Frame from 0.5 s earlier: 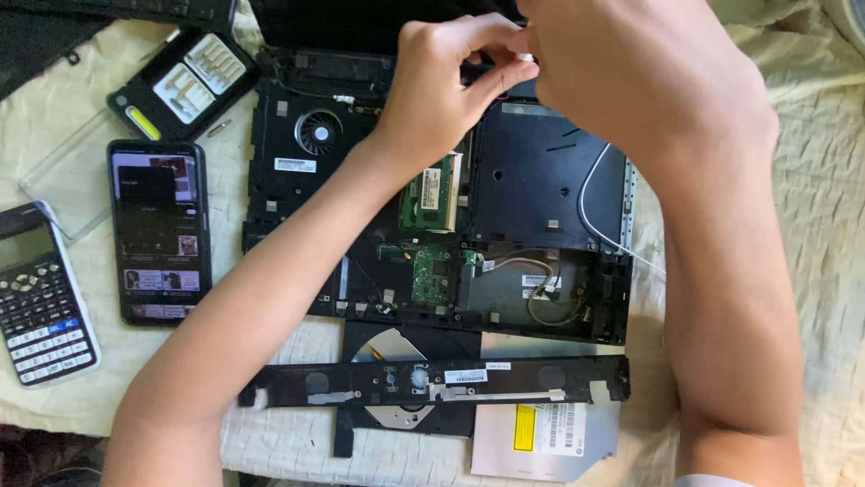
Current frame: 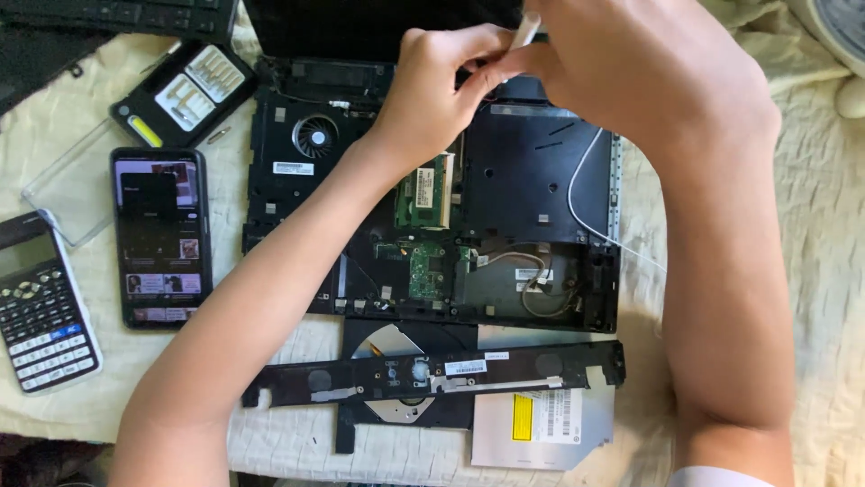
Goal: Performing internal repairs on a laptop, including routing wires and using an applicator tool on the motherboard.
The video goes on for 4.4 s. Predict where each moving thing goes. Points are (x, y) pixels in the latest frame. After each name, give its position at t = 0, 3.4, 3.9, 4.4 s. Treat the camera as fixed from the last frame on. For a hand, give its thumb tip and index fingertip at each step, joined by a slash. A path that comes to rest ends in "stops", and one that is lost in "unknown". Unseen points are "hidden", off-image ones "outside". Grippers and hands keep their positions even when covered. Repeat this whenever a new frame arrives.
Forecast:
white-handled screwdriver: (526, 32) (515, 48) (557, 48) hidden
left hand: (517, 70)/(528, 46) (510, 69)/(517, 51) (542, 63)/(548, 46) (539, 47)/(559, 40)

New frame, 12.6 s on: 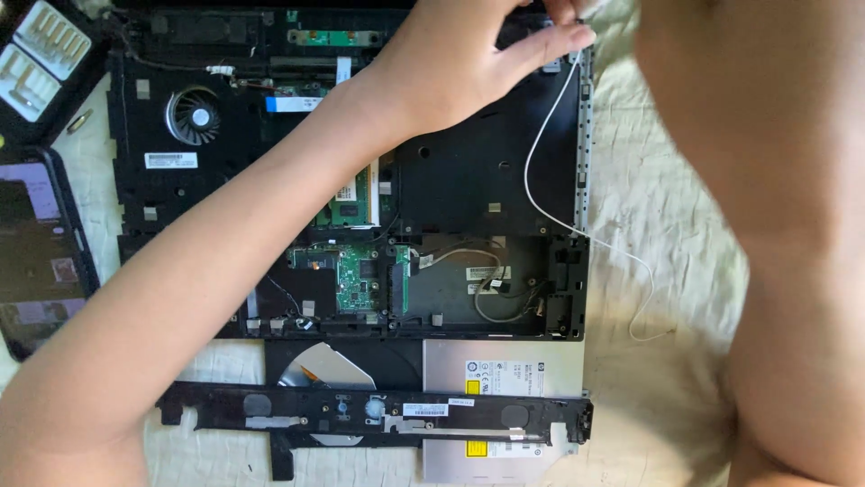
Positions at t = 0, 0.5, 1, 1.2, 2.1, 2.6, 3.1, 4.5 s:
white-handled screwdriver: (584, 11) outside outside outside outside (296, 16) (290, 65) (400, 82)
left hand: (581, 35)/(569, 17) (464, 87)/(481, 38) (442, 98)/(438, 32) (446, 188)/(418, 50) (372, 311)/(380, 280) (353, 316)/(353, 297) (352, 303)/(344, 295) (334, 274)/(316, 268)

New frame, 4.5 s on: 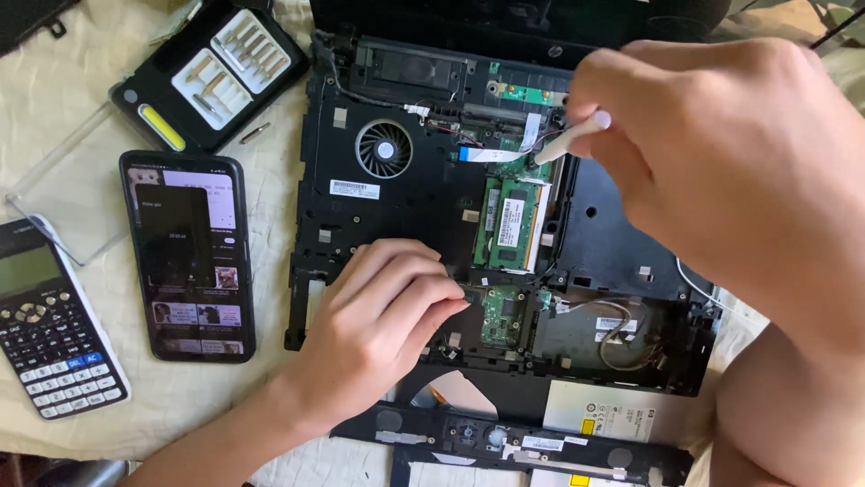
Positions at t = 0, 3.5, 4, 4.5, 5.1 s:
white-handled screwdriver: (568, 138) (554, 143) (569, 111) (522, 149) (470, 192)
right hand: (599, 133)/(608, 125) (595, 132)/(625, 132) (599, 107)/(629, 107) (490, 97)/(523, 108) (416, 234)/(439, 237)

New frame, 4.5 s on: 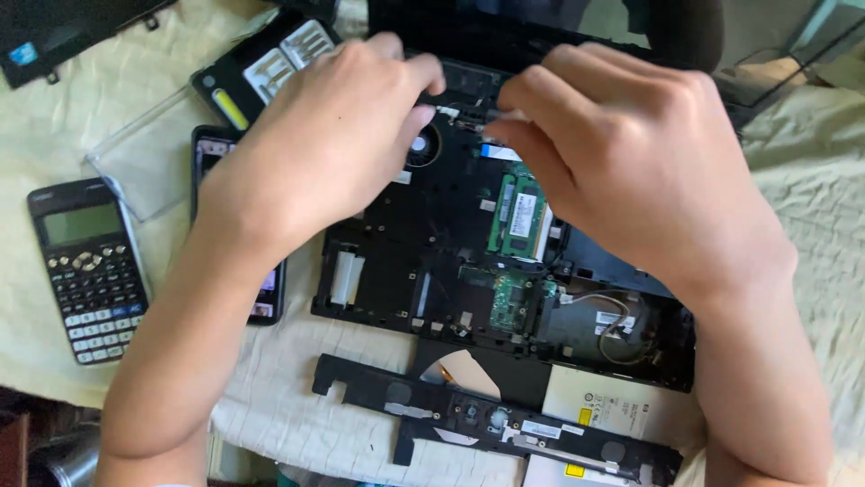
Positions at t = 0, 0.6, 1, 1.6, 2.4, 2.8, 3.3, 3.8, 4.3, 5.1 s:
white-handled screwdriver: (525, 155) (479, 187) (449, 207) (460, 210) hidden hidden hidden hidden hidden hidden
left hand: (414, 112)/(422, 90) (399, 184)/(385, 108) (404, 180)/(387, 107) (408, 178)/(401, 120) (413, 178)/(403, 120) (413, 177)/(401, 123) (438, 250)/(449, 220) (444, 243)/(449, 231) (450, 246)/(447, 227) (458, 254)/(451, 237)
right hand: (502, 109)/(528, 118) (432, 217)/(452, 220) (424, 214)/(472, 216) (431, 197)/(494, 231) (462, 234)/(447, 235) (506, 249)/(455, 232) (477, 251)/(452, 239) (420, 203)/(479, 227) (410, 218)/(417, 205) (465, 227)/(513, 306)

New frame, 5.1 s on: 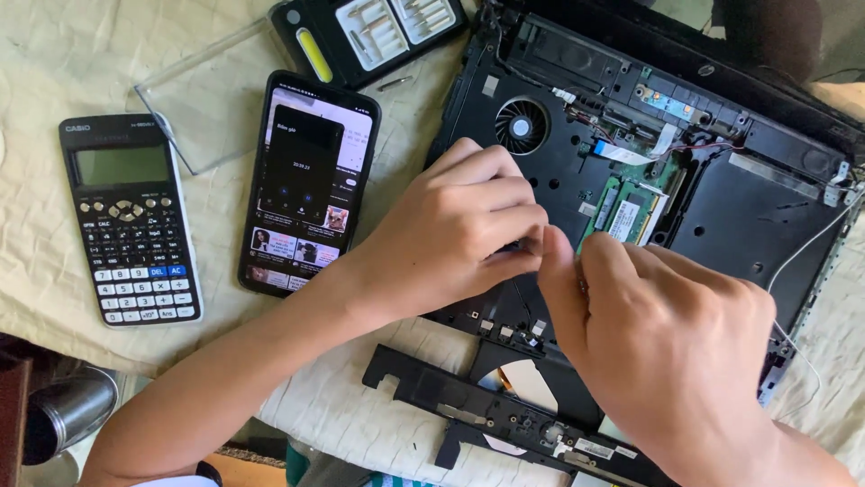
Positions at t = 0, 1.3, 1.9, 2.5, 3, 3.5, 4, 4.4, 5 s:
white-handled screwdriver: hidden (528, 231) (534, 242) (545, 228) (532, 236) (536, 242) (541, 243) (533, 238) (521, 230)
right hand: (558, 227)/(606, 323) (579, 265)/(561, 241) (552, 252)/(577, 258) (536, 244)/(598, 228) (562, 278)/(559, 250) (545, 245)/(591, 270) (518, 262)/(598, 250) (545, 252)/(581, 256) (588, 255)/(579, 236)

